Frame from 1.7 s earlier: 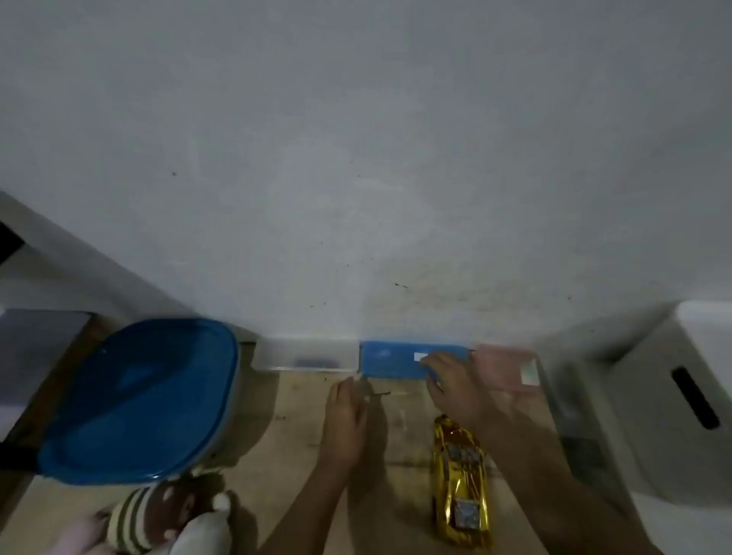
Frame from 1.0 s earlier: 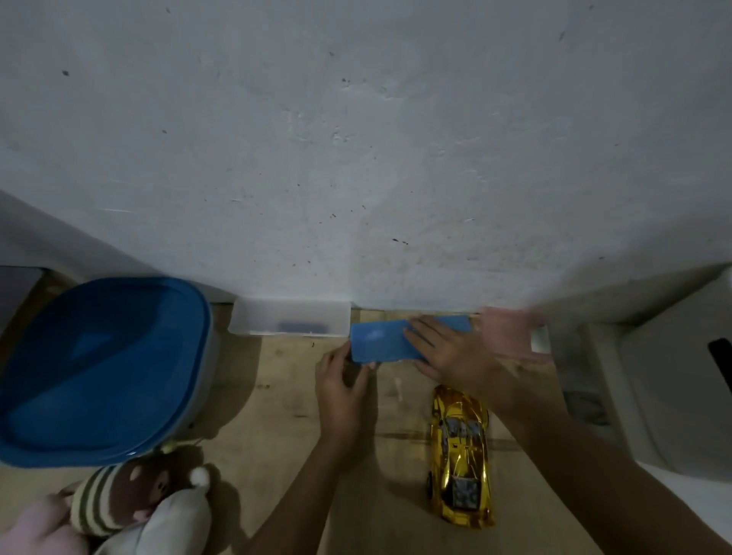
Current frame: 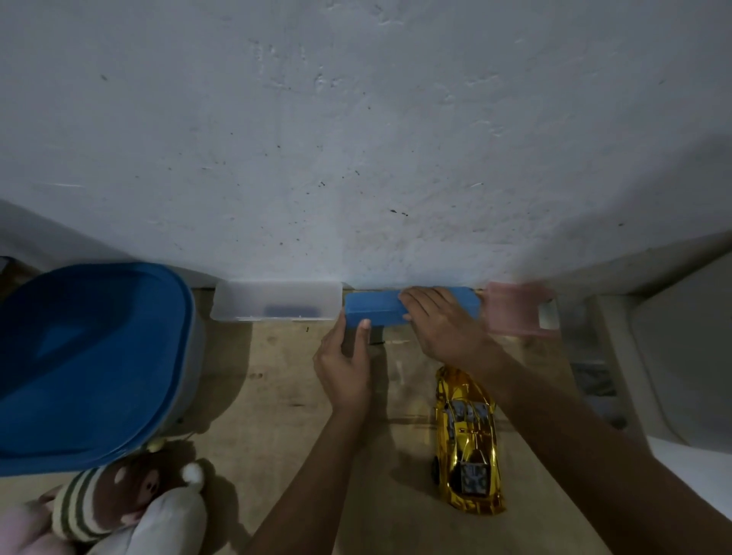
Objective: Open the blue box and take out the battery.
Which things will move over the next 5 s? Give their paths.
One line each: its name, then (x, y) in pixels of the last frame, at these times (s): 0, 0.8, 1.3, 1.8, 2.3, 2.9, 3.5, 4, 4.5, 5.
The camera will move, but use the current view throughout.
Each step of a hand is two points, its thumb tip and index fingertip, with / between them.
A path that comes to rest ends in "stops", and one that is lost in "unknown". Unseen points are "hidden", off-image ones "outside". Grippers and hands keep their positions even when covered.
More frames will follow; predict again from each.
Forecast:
blue and white battery: hidden (368, 308) (368, 308) (368, 308) (368, 308) (384, 326) (372, 322) (367, 318) (361, 322) (358, 329)
blue and white battery: hidden (403, 307) (403, 307) (403, 307) (382, 334) (379, 335) (367, 335) (360, 333) (358, 333) (363, 322)
left hand: (363, 321)/(339, 310) (367, 325)/(343, 306) (361, 329)/(349, 311) (356, 331)/(346, 311) (350, 338)/(348, 311) stops
right hand: (408, 308)/(406, 294) (402, 291)/(406, 292) (429, 274)/(436, 277) (427, 312)/(417, 297) (388, 321)/(381, 306) (386, 332)/(377, 313) (373, 333)/(379, 323) (362, 320)/(367, 312) (361, 321)/(373, 321) (355, 326)/(363, 326)

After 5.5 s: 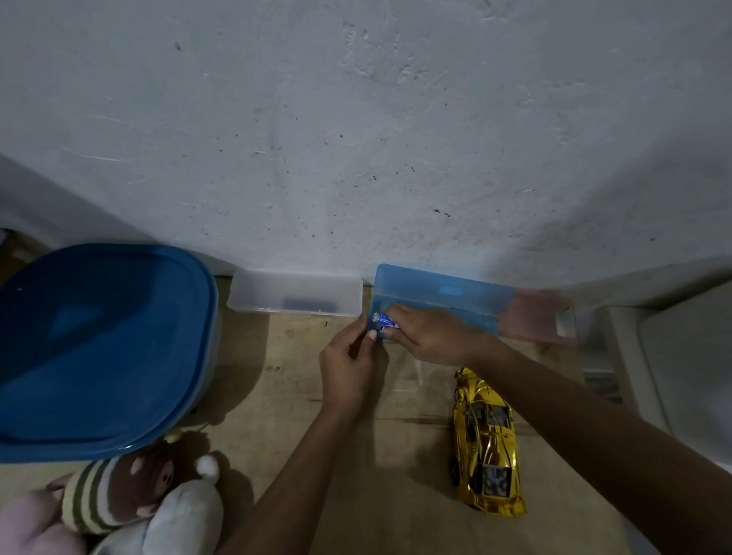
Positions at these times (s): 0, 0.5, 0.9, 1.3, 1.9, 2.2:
blue and white battery: (388, 322) (412, 291) (420, 342) (403, 352) (403, 375) (403, 375)
blue and white battery: (397, 309) (406, 296) (416, 322) (425, 344) (415, 363) (415, 363)
left hand: (371, 335)/(366, 308) (383, 336)/(369, 306) (388, 327)/(369, 305) (387, 324)/(372, 306) (395, 321)/(376, 301) (384, 313)/(370, 303)
right hand: (382, 327)/(388, 322) (401, 298)/(403, 294) (417, 346)/(418, 331) (417, 346)/(411, 326) (442, 317)/(435, 299) (443, 322)/(436, 313)

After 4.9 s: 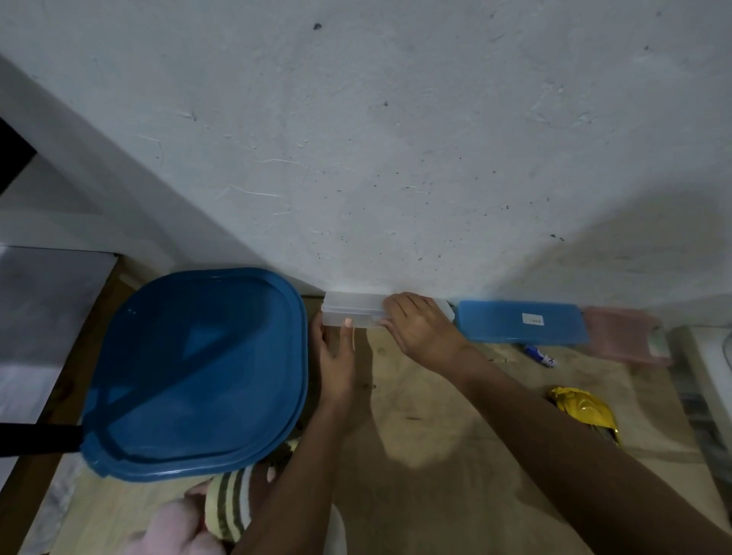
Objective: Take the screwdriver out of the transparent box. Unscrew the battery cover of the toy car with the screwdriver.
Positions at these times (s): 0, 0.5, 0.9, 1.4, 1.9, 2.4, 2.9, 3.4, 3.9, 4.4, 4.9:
black-handled screwdriver: hidden (388, 315) (388, 315) (391, 319) (418, 325) (693, 456) (677, 502) (704, 528) stops
gold toy car: (587, 413) (587, 413) (587, 413) (587, 413) (587, 413) (587, 413) (575, 442) (616, 463) (664, 451) (722, 456) (708, 466)
left hand: (347, 318)/(323, 304) (348, 324)/(318, 305) (346, 333)/(323, 318) (346, 333)/(327, 314) (345, 332)/(326, 313) (561, 404)/(538, 363) (648, 491)/(581, 413) (721, 538)/(655, 465) outside outside outside
right hand: (381, 318)/(388, 307) (387, 296)/(392, 299) (411, 296)/(413, 303) (403, 319)/(393, 302) (415, 320)/(418, 311) (648, 439)/(671, 453) (644, 488)/(662, 488) (718, 444)/(681, 390) outside outside outside

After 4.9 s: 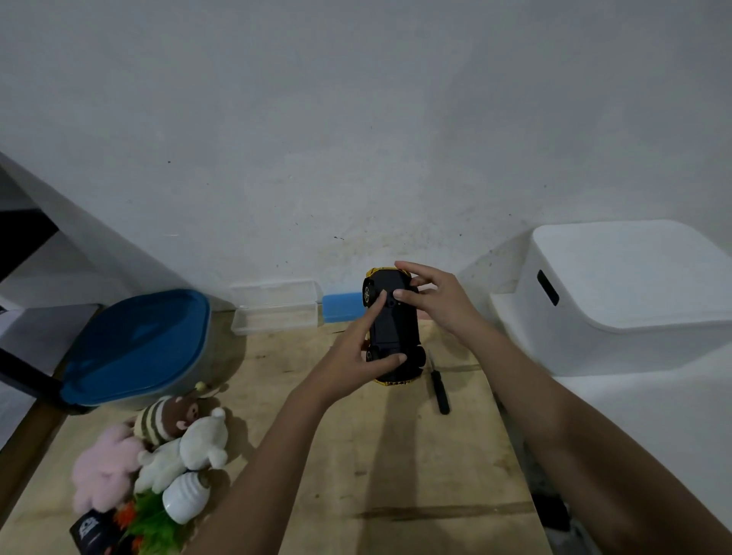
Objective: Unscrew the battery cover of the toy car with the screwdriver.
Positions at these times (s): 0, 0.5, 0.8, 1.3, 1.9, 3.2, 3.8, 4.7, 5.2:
black-handled screwdriver: (437, 382) (437, 382) (437, 382) (437, 382) (433, 379) (332, 325) (338, 333) (338, 323) (337, 316)
gold toy car: (392, 325) (393, 328) (393, 334) (380, 351) (330, 383) (296, 333) (299, 338) (305, 336) (309, 330)
black battery cover: (393, 325) (394, 329) (395, 335) (382, 355) (331, 384) (295, 336) (297, 343) (304, 341) (309, 336)
left hand: (405, 353)/(386, 288) (407, 364)/(384, 297) (405, 372)/(389, 310) (391, 387)/(376, 339) (341, 416)/(323, 370) (309, 367)/(287, 320) (307, 374)/(293, 325) (315, 371)/(299, 322) (319, 365)/(300, 319)
right hand: (393, 292)/(394, 262) (393, 295)/(392, 267) (395, 301)/(394, 274) (385, 318)/(381, 294) (432, 391)/(445, 387) (344, 323)/(349, 335) (349, 324)/(352, 333) (349, 307)/(348, 311) (346, 313)/(334, 302)

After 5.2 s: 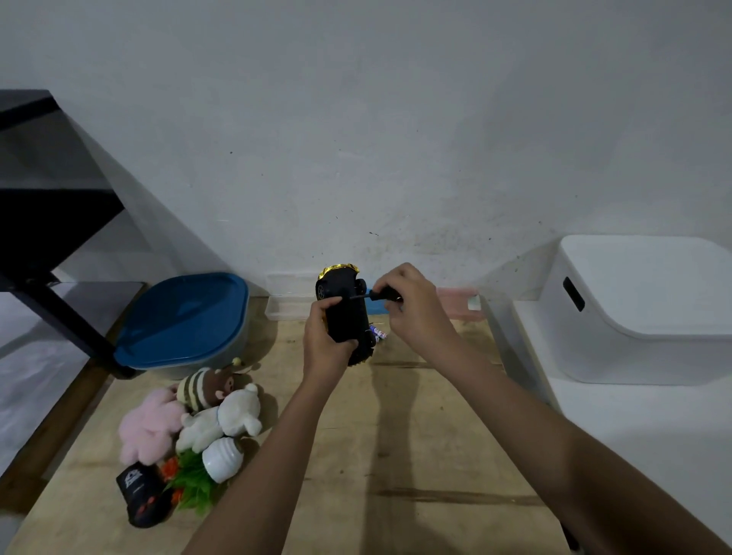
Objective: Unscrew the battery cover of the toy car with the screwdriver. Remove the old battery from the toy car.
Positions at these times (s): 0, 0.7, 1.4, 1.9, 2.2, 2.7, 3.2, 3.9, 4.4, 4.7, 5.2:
black-handled screwdriver: (382, 294) (368, 287) (357, 295) (359, 288) (358, 288) (450, 326) (468, 389) stops
gold toy car: (345, 314) (335, 314) (332, 318) (335, 313) (334, 315) (338, 346) (340, 374) (342, 356) (339, 353) (332, 351) (331, 344)
black battery cover: (347, 317) (336, 316) (333, 320) (336, 315) (335, 317) (337, 347) (341, 373) (342, 355) (337, 352) (345, 328) (417, 378)
left hand: (354, 346)/(340, 300) (349, 343)/(329, 302) (348, 344)/(325, 306) (351, 339)/(327, 302) (347, 339)/(327, 302) (344, 369)/(329, 330) (347, 398)/(333, 359) (347, 382)/(334, 342) (343, 376)/(333, 329) (338, 374)/(325, 324) (336, 366)/(321, 317)
right hand: (385, 297)/(375, 286) (358, 281)/(364, 269) (353, 278)/(364, 280) (365, 291)/(353, 281) (362, 284)/(357, 281) (448, 323)/(450, 321) (468, 402)/(475, 400) (364, 352)/(353, 333) (351, 340)/(353, 336) (357, 321)/(361, 318) (432, 374)/(435, 371)

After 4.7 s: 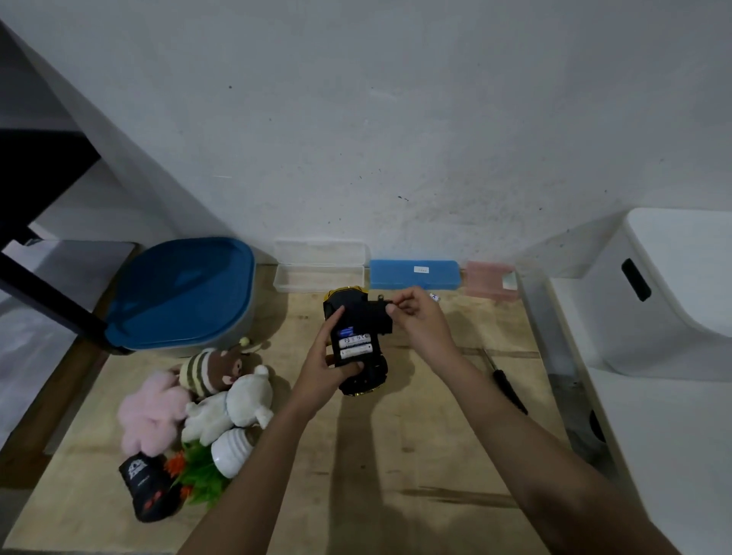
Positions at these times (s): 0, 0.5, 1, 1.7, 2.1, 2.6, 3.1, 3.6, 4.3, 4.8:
gold toy car: (355, 340) (352, 331) (374, 316) (389, 310) (390, 308) (391, 301) (391, 299) (403, 304) (394, 316) (387, 320)
black battery cover: (372, 317) (446, 368) (440, 376) stops
blue and white battery: (349, 332) (349, 322) (371, 307) (390, 303) (390, 300) (393, 292) (393, 289) (407, 296) (432, 274) (461, 302)
left hand: (361, 365)/(346, 308) (358, 354)/(341, 299) (386, 346)/(357, 281) (400, 343)/(375, 277) (402, 342)/(374, 273) (402, 334)/(376, 262) (400, 330)/(375, 256) (414, 336)/(386, 263) (404, 348)/(377, 275) (399, 352)/(369, 278)
right hand: (385, 307)/(390, 305) (461, 363)/(466, 361) (392, 305)/(385, 300) (412, 296)/(405, 295) (413, 291)/(404, 292) (406, 293)/(402, 278) (400, 285)/(397, 279) (408, 294)/(403, 284) (434, 274)/(433, 272) (460, 283)/(457, 279)

